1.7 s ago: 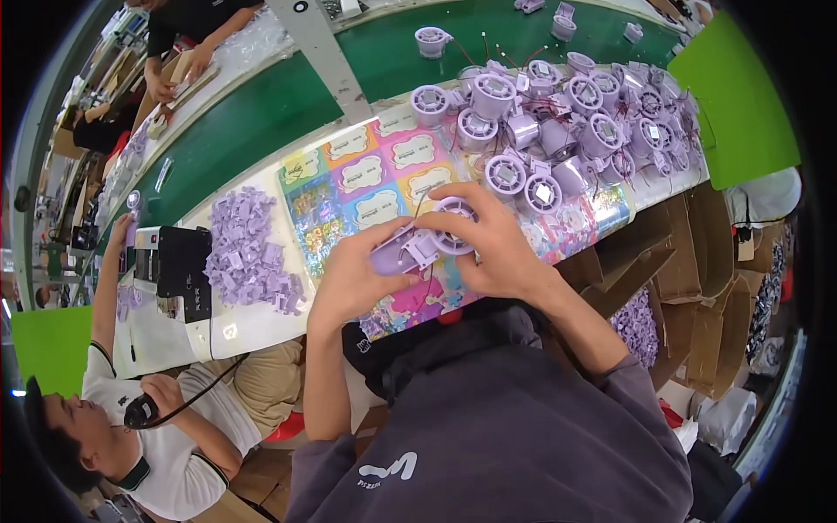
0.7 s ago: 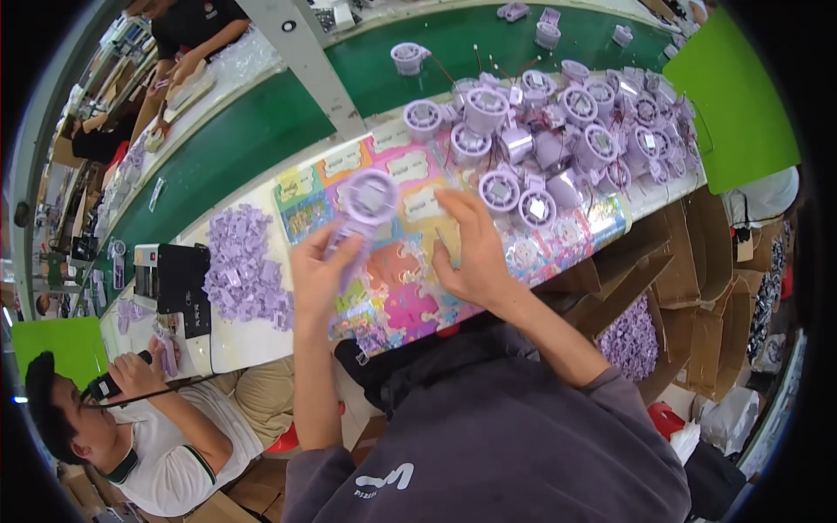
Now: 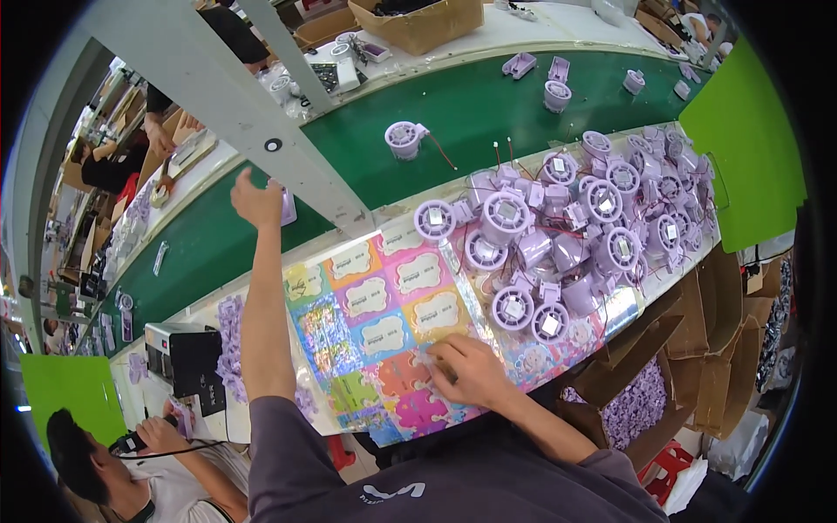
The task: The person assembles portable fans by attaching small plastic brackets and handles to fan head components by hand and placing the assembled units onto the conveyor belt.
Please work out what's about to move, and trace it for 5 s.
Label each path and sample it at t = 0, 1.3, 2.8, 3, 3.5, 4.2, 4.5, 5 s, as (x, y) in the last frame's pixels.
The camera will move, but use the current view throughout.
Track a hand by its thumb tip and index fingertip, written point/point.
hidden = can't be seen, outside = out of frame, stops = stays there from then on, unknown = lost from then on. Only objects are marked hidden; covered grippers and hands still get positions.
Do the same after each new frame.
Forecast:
purple fan with handle: (285, 205) (242, 206) stops
purple fan head with wires: (403, 139) (348, 165) (328, 407) (335, 402) (349, 406) (363, 415) (368, 411) (366, 420)
small purple plastic bracket: (426, 358) (433, 358) (358, 341) (375, 345) (373, 347) (400, 356) (396, 359) (390, 367)
left hand: (268, 181)/(247, 173) (361, 173)/(349, 148) (379, 376)/(340, 351) (383, 377)/(346, 350) (385, 380)/(353, 356) (391, 379)/(374, 372) (394, 370)/(383, 357) (381, 372)/(380, 370)
right hand: (433, 371)/(431, 356) (429, 361)/(433, 352) (370, 336)/(349, 328) (391, 347)/(370, 340) (379, 351)/(372, 331) (401, 365)/(396, 352) (400, 364)/(394, 350) (392, 377)/(390, 367)

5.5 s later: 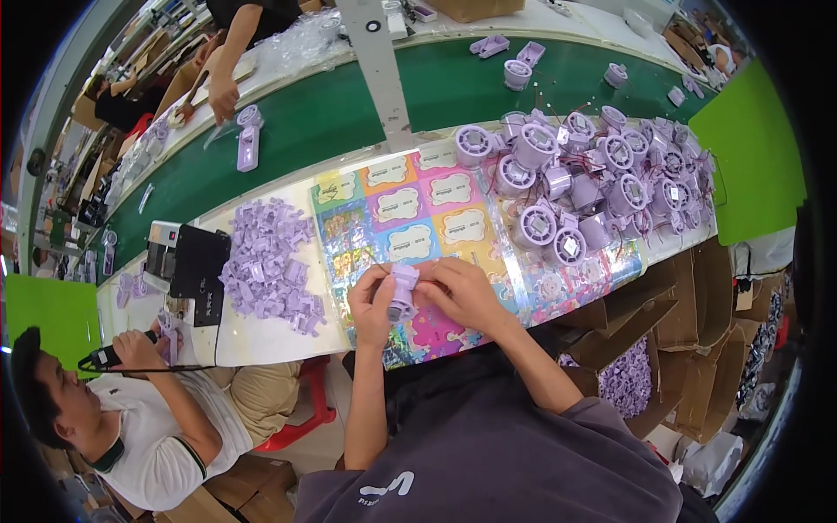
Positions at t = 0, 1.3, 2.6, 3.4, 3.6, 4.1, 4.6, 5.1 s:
purple fan head with wires: (399, 302) (411, 298) (411, 302) (409, 307) (403, 303) (415, 298) (422, 298) (424, 293)
small purple plastic bracket: (405, 276) (426, 277) (431, 287) (414, 282) (404, 276) (421, 268) (436, 267) (437, 262)
left hand: (391, 278)/(397, 277) (411, 281)/(415, 272) (415, 290)/(418, 278) (401, 285)/(404, 276) (388, 280)/(395, 272) (402, 270)/(407, 266) (418, 264)/(421, 268) (420, 269)/(425, 259)
right hand: (420, 288)/(422, 274) (443, 269)/(453, 271) (440, 271)/(455, 274) (438, 271)/(451, 281) (436, 281)/(447, 281) (431, 285)/(434, 257) (438, 281)/(436, 266) (441, 268)/(437, 263)

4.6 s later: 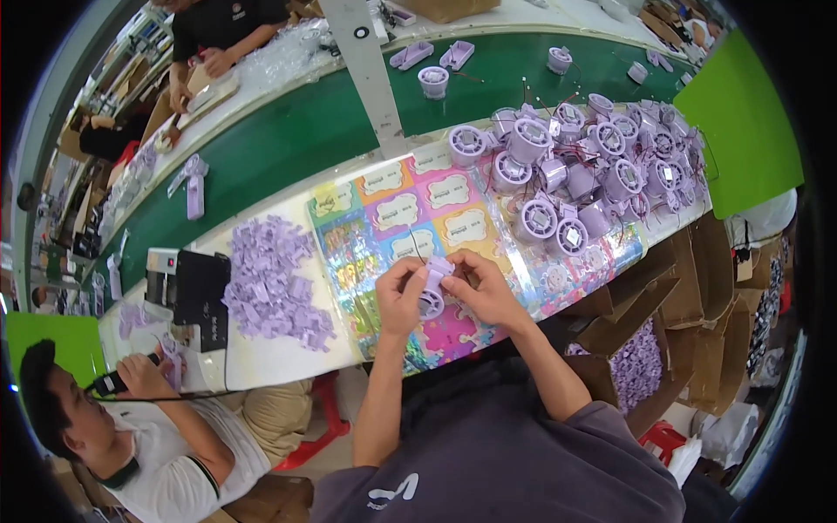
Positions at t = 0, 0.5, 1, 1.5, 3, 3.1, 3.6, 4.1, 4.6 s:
purple fan head with wires: (429, 301) (430, 295) (429, 258) hidden (468, 192) stops
purple fan head with wires: (433, 82) (433, 82) (433, 82) (418, 78) (385, 304) (379, 306) (381, 305) (401, 327) (405, 332)
small purple plastic bracket: (439, 268) (440, 263) (434, 232) hidden (440, 184) stops
small purple plastic bracket: hidden hidden hidden hidden (303, 227) (325, 224) (382, 264) (407, 289) (416, 304)
left hand: (422, 267)/(425, 271) (423, 271)/(427, 261) (331, 149)/(330, 145) (413, 100)/(410, 73) (412, 297)/(380, 271) (410, 301)/(372, 279) (408, 302)/(369, 286) (397, 296)/(391, 282) (407, 309)/(405, 304)
right hand: (443, 281)/(439, 267) (445, 269)/(440, 264) (445, 236)/(451, 237) (430, 272)/(420, 245) (313, 230)/(300, 219) (325, 233)/(313, 221) (382, 267)/(382, 259) (408, 297)/(402, 279) (419, 313)/(414, 293)

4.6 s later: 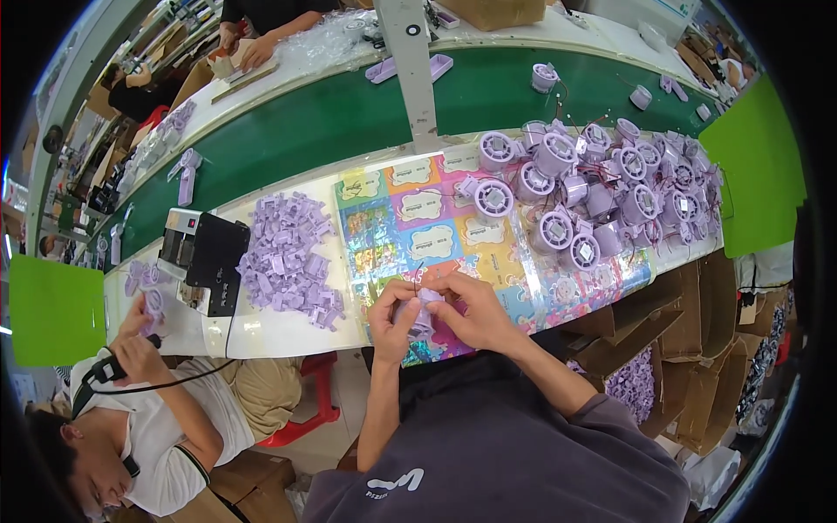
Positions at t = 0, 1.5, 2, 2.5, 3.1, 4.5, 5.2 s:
purple fan head with wires: (417, 320) (469, 277) (466, 279) (470, 269) (499, 298) (473, 286) (461, 291)
purple fan handle shell: (382, 71) (386, 79) (351, 139) (378, 246) (397, 263) (421, 303) (421, 316)
purple fan handle shell: (439, 65) (411, 80) (376, 136) (417, 229) stops
small purple plastic bracket: (429, 298) (494, 250) (491, 257) (494, 252) (500, 268) (445, 296) (432, 302)
left hand: (419, 302)/(418, 297) (399, 84)/(388, 82) (362, 146)/(357, 150) (408, 286)/(385, 254) (394, 294)/(395, 266) (443, 311)/(441, 286) (425, 306)/(430, 288)
right hand: (431, 307)/(428, 287) (495, 260)/(498, 245) (494, 259)/(494, 252) (489, 268)/(498, 244) (503, 321)/(493, 278) (489, 312)/(453, 287) (477, 309)/(442, 293)

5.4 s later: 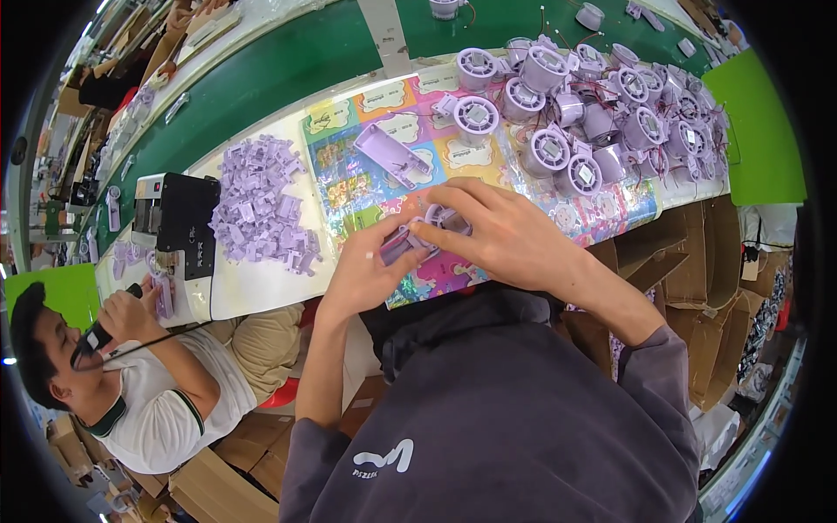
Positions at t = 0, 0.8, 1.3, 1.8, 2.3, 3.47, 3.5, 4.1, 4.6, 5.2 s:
purple fan head with wires: (476, 116) (460, 119) (459, 124) (479, 134) (452, 177) (415, 153) (400, 133) (286, 40) (239, 60) (239, 60)
purple fan head with wires: (446, 221) (305, 54) (277, 53) stops
purple fan head with wires: (445, 7) (445, 7) (445, 7) (445, 7) (445, 7) (445, 7) (445, 7) (445, 7) (407, 72) (365, 163)
purple fan handle shell: (400, 246) (292, 96) (221, 109) stops
purple fan handle shell: (391, 156) (391, 156) (391, 156) (407, 170) (399, 200) (366, 181) (350, 167) (288, 72) (237, 91) (237, 91)
small purple plastic bracket: (446, 106) (432, 111) (432, 110) (445, 126) (415, 190) (383, 168) (367, 153) (286, 54) (238, 75) (238, 75)
small purple plastic bracket: (415, 234) (297, 77) (222, 92) stops
left hand: (420, 250)/(418, 223) (299, 85)/(294, 88) (264, 56)/(247, 62) (381, 168)/(405, 145) (404, 225)/(395, 176) (399, 183)/(393, 166) (379, 165)/(375, 152) (300, 65)/(279, 69) (385, 34)/(380, 22) (371, 161)/(362, 140)
right hand: (465, 243)/(424, 223) (455, 150)/(450, 114) (447, 159)/(445, 121) (455, 156)/(476, 122) (455, 200)/(439, 168) (448, 174)/(432, 131) (447, 172)/(440, 128) (439, 183)/(439, 167) (435, 181)/(439, 163) (448, 160)/(449, 144)

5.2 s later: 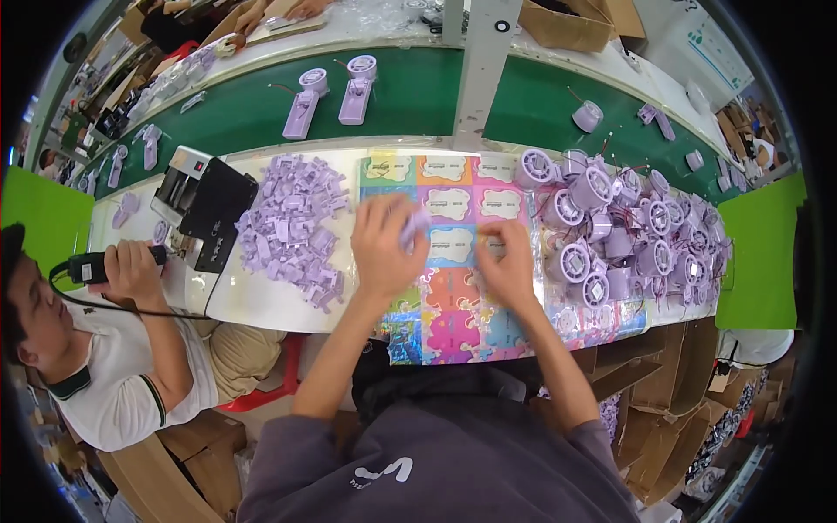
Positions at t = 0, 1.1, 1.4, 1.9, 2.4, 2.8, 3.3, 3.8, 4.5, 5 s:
purple fan head with wires: (412, 228) (407, 267) (411, 269) (410, 272) (413, 293) (426, 325) (478, 278) (539, 247) stops
small purple plastic bracket: hidden (424, 203) (425, 253) (425, 254) (432, 273) (442, 302) (500, 254) (533, 218) stops
left hand: (414, 225)/(414, 203) (413, 281)/(408, 238) (415, 276)/(413, 237) (414, 272)/(413, 248) (430, 290)/(418, 269) (429, 303)/(426, 301) (491, 241)/(491, 244) (451, 209)/(450, 201) (416, 221)/(416, 218) (416, 219)/(417, 218)
right hand: (480, 242)/(485, 228) (432, 207)/(435, 193) (437, 252)/(435, 240) (429, 257)/(430, 250) (437, 280)/(438, 266) (442, 308)/(442, 293) (513, 288)/(516, 280) (514, 294)/(516, 287) (464, 288)/(463, 281) (328, 270)/(323, 257)

